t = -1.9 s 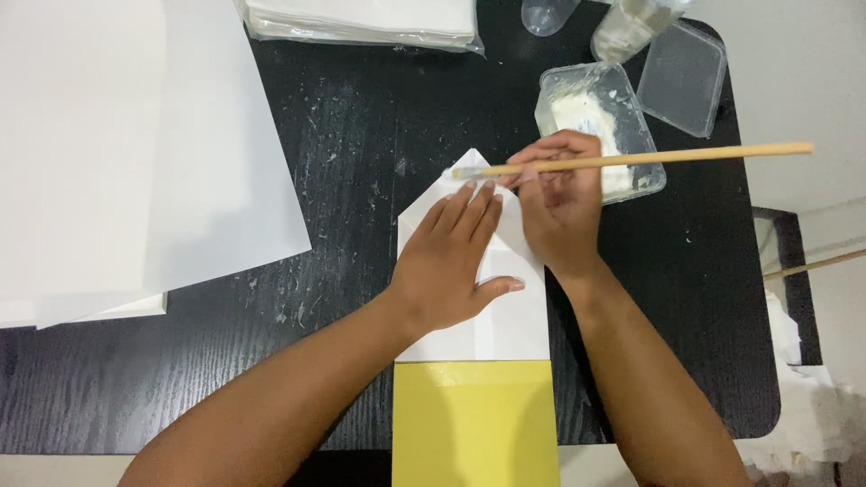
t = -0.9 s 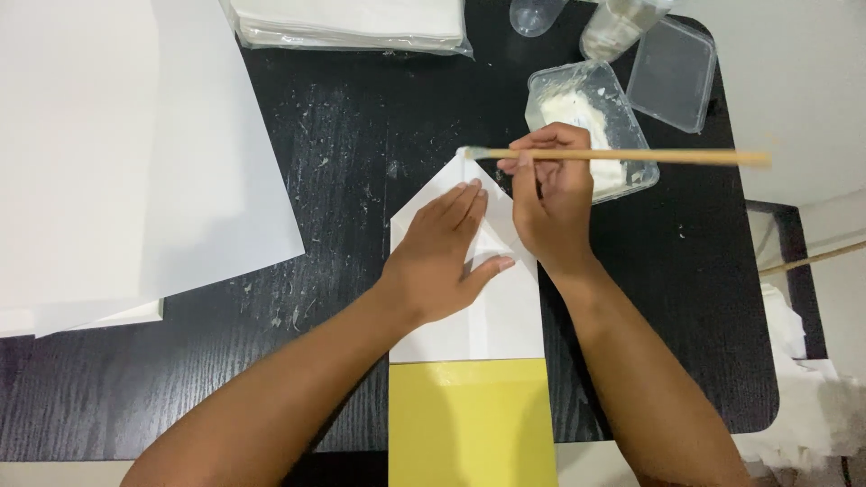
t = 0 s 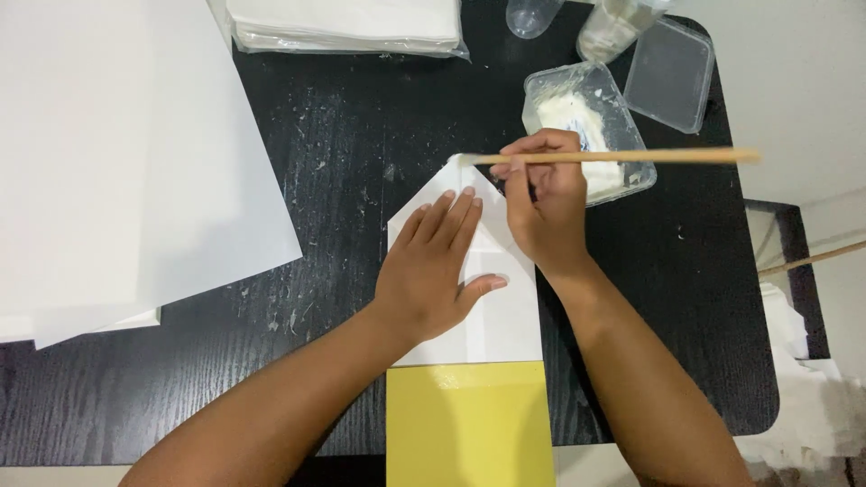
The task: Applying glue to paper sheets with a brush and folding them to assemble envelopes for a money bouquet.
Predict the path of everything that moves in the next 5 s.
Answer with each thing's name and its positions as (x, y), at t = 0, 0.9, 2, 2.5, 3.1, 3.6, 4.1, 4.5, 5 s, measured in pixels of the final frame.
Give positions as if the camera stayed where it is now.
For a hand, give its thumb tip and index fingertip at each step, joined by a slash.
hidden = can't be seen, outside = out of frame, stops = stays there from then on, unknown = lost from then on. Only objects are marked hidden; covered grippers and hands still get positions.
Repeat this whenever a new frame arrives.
wooden glue brush: (608, 156) (621, 179) (614, 189) (626, 189) (593, 156) (609, 179) (708, 164) (639, 168) (606, 150)
left hand: (507, 279)/(476, 204) (501, 279)/(476, 205) (499, 278)/(478, 205) (500, 279)/(478, 204) (502, 282)/(478, 212) (499, 282)/(480, 208) (499, 267)/(470, 199) (507, 293)/(515, 223) (499, 283)/(502, 242)
right hand: (511, 161)/(523, 142) (520, 164)/(533, 152) (518, 179)/(521, 167) (525, 176)/(528, 166) (495, 174)/(510, 155) (511, 168)/(523, 153) (623, 142)/(603, 139) (593, 133)/(590, 135) (590, 190)/(582, 129)

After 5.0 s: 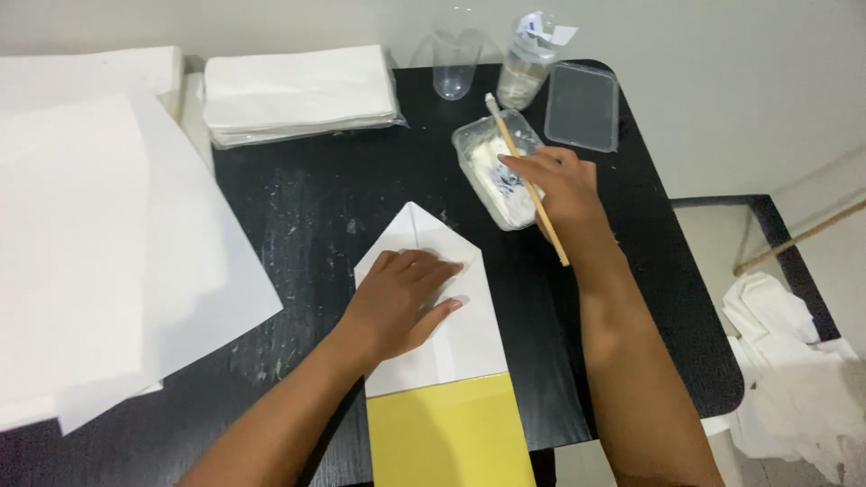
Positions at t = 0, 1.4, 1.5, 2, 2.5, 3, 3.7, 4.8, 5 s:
folded white paper envelope: (429, 308) (429, 307) (428, 305) (426, 303) (406, 286) (407, 288) (392, 318) (403, 310) (405, 312)
yellow cardboard template: (442, 414) (442, 414) (442, 414) (440, 419) (424, 411) (427, 412) (438, 433) (437, 420) (438, 421)
left hand: (455, 305)/(456, 270) (446, 298)/(452, 271) (427, 267)/(426, 243) (403, 277)/(373, 226) (388, 261)/(359, 200) (381, 232)/(366, 201) (371, 239)/(377, 229) (382, 260)/(377, 214) (386, 274)/(379, 217)
right hand: (518, 213)/(508, 165) (545, 166)/(506, 149) (544, 171)/(504, 149) (434, 249)/(444, 217) (413, 232)/(431, 193) (406, 240)/(442, 191) (382, 276)/(403, 212) (418, 241)/(422, 199) (401, 246)/(429, 197)

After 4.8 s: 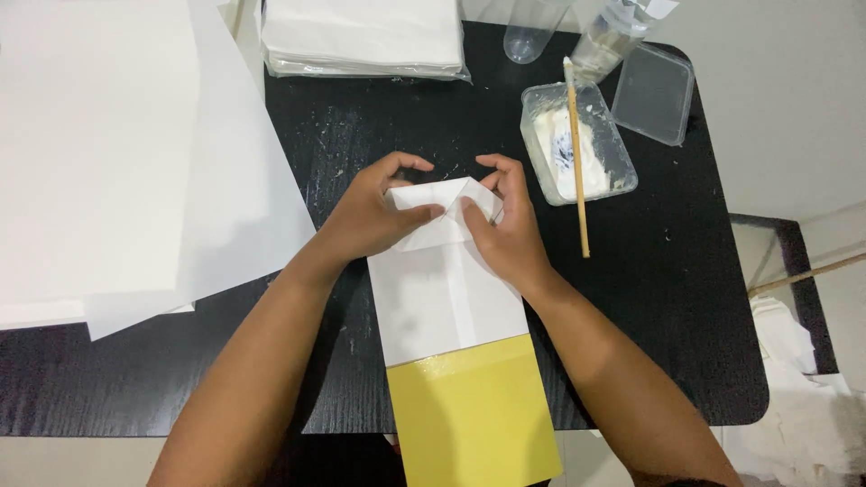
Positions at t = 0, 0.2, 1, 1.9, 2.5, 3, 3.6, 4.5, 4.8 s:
folded white paper envelope: (447, 271) (449, 273) (454, 270) (452, 267) (453, 266) (459, 264) (460, 262) (452, 262) (460, 255)
yellow cardboard template: (465, 384) (467, 385) (468, 384) (465, 382) (468, 382) (470, 379) (470, 379) (455, 383) (443, 381)
left hand: (434, 217)/(434, 168) (438, 231)/(437, 172) (437, 217)/(434, 170) (434, 213)/(437, 188) (437, 207)/(443, 183) (432, 198)/(434, 160) (433, 198)/(434, 158) (408, 169)/(418, 140) (442, 192)/(451, 165)
right hand: (471, 203)/(482, 160) (454, 206)/(489, 159) (459, 197)/(492, 164) (477, 188)/(485, 169) (469, 192)/(480, 173) (475, 190)/(493, 165) (472, 190)/(499, 169) (463, 245)/(481, 163) (500, 186)/(515, 170)

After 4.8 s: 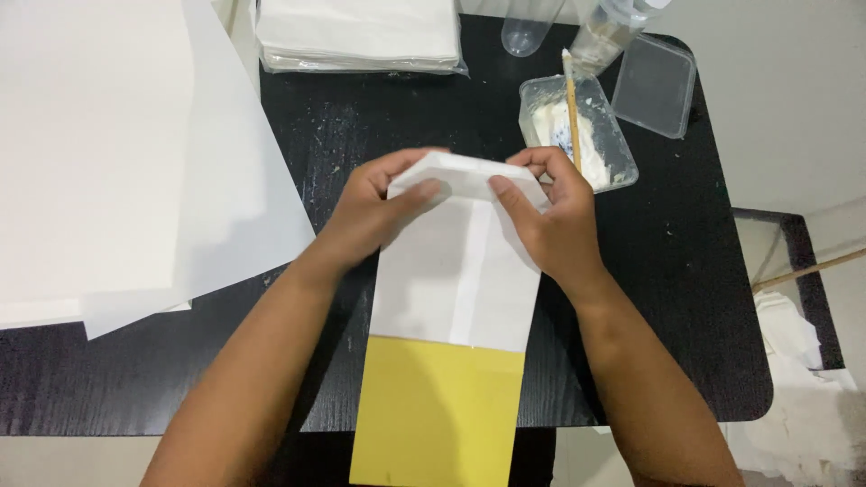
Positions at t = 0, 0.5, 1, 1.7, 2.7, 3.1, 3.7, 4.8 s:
folded white paper envelope: (457, 252) (498, 220) (534, 158) (636, 137) (424, 58) (398, 22) (367, 36) (367, 36)
yellow cardboard template: (441, 379) (413, 347) (393, 223) (423, 201) (416, 290) (413, 309) stops
white paper sheet: (203, 157) (203, 157) (203, 157) (203, 157) (203, 157) (203, 157) (203, 157) (186, 162)
left hand: (439, 187)/(448, 160) (457, 235)/(458, 183) (390, 160)/(367, 146) (338, 151)/(325, 154) (354, 358)/(344, 304) (344, 355)/(341, 305) (333, 350)/(343, 308) (320, 336)/(298, 277)
right hand: (498, 181)/(513, 164) (566, 145)/(582, 133) (671, 119)/(639, 140) (750, 114)/(738, 141) (498, 47)/(510, 9) (427, 27)/outside (261, 163)/(291, 152) (252, 150)/(275, 133)

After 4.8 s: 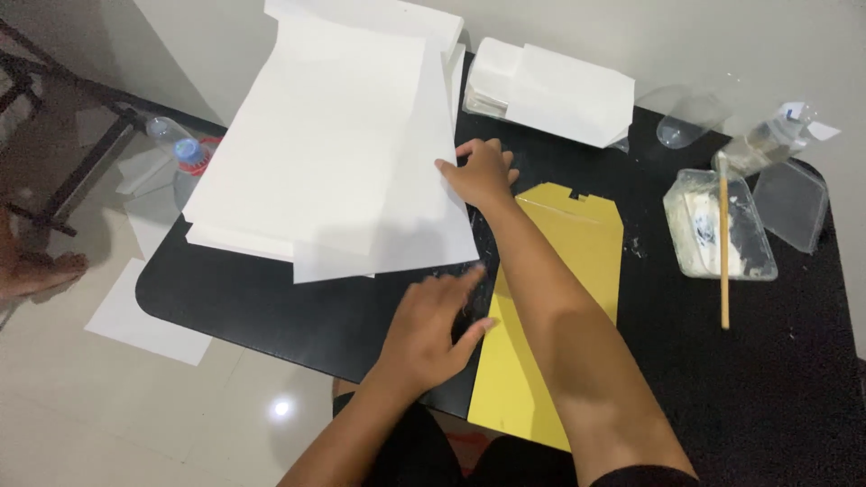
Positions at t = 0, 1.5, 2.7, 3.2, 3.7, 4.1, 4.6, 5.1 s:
white paper sheet: (383, 160) (593, 191) (730, 246) (596, 248) (581, 248) (576, 248) (532, 233) (546, 235)
left hand: (489, 324)/(482, 271) (525, 150)/(487, 122) (589, 227)/(590, 181) (518, 210)/(477, 182) (472, 164)/(504, 174) (482, 192)/(475, 141) (453, 196)/(441, 146) (515, 253)/(513, 210)
right hand: (442, 163)/(458, 155) (725, 244)/(711, 206) (809, 278)/(718, 216) (846, 321)/(708, 208) (679, 258)/(702, 230) (695, 259)/(785, 230) (572, 297)/(589, 244) (588, 281)/(608, 239)

